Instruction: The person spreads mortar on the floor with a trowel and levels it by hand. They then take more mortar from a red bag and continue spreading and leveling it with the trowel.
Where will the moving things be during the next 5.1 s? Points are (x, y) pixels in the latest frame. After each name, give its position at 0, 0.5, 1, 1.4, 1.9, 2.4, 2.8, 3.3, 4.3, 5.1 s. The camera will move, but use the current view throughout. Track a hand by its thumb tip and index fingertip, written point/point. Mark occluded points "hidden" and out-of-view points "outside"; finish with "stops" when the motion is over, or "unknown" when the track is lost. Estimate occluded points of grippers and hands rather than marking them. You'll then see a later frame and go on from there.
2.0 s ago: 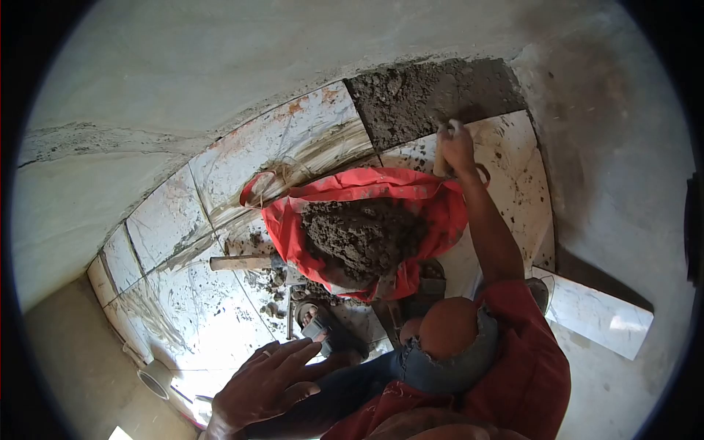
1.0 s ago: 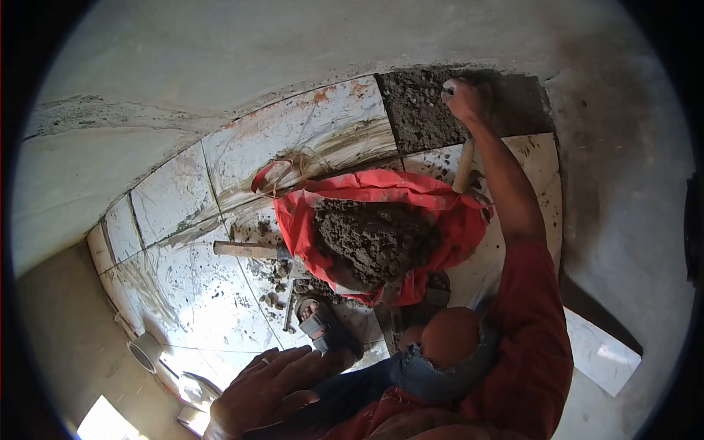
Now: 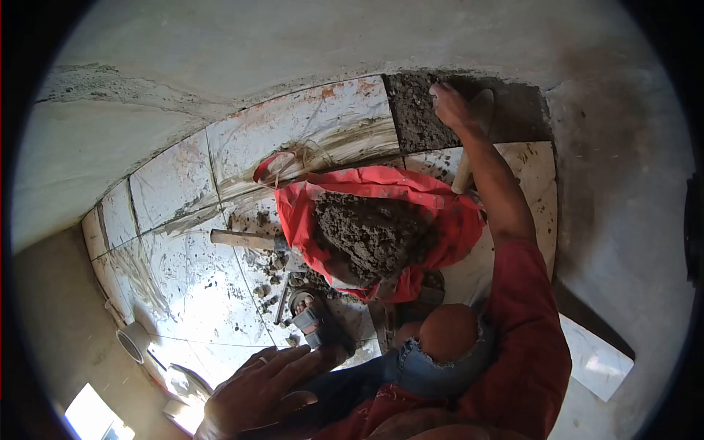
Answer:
wooden-handled trowel: (474, 136) (474, 136) (474, 136) (474, 136) (474, 136) (474, 136) (474, 136) (474, 136) (460, 147) (484, 120)
left hand: (314, 398)/(312, 352) (317, 401)/(314, 355) (318, 399)/(314, 352) (319, 399)/(319, 351) (320, 404)/(320, 359) (319, 402)/(318, 353) (317, 405)/(312, 359) (317, 417)/(312, 373) (319, 396)/(316, 350) (317, 383)/(315, 338)
right hand: (436, 97)/(429, 82) (429, 93)/(431, 84) (412, 85)/(408, 79) (343, 180)/(343, 179) (399, 89)/(392, 82) (429, 100)/(425, 95) (430, 99)/(419, 91) (374, 143)/(372, 133) (466, 169)/(473, 151) (492, 135)/(495, 128)

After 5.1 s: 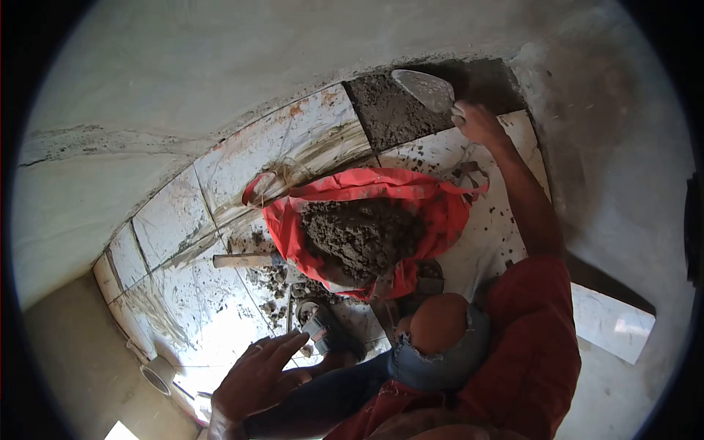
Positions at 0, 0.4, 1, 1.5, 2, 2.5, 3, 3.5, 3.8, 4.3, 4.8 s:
wooden-handled trowel: (442, 102) (451, 125) (382, 119) (401, 133) (400, 228) (465, 120) (468, 107) (462, 115) stops
left hand: (308, 377)/(302, 335) (310, 375)/(305, 333) (317, 395)/(308, 350) (306, 404)/(300, 362) (302, 402)/(300, 360) (306, 402)/(303, 356) (312, 401)/(309, 355) (311, 399)/(302, 354) (306, 387)/(299, 343) (210, 312)/(199, 294) (257, 265)/(262, 248)
right hand: (456, 115)/(458, 108) (443, 131)/(444, 137) (354, 119)/(359, 120) (392, 138)/(395, 139) (420, 249)/(422, 233) (467, 135)/(474, 129) (463, 117)/(469, 107) (422, 91)/(423, 87) (476, 158)/(479, 155) (428, 172)/(429, 166) (396, 293)/(392, 282)

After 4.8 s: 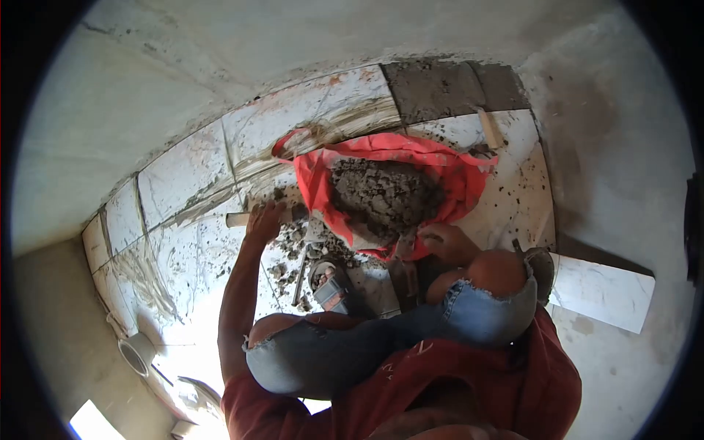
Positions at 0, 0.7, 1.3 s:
wooden-handled hammer: (274, 216) (296, 203) (564, 153)
left hand: (276, 220)/(284, 202) (307, 231)/(312, 200) (486, 147)/(473, 126)
right hand: (428, 239)/(422, 231) (358, 247)/(333, 213) (543, 178)/(544, 159)

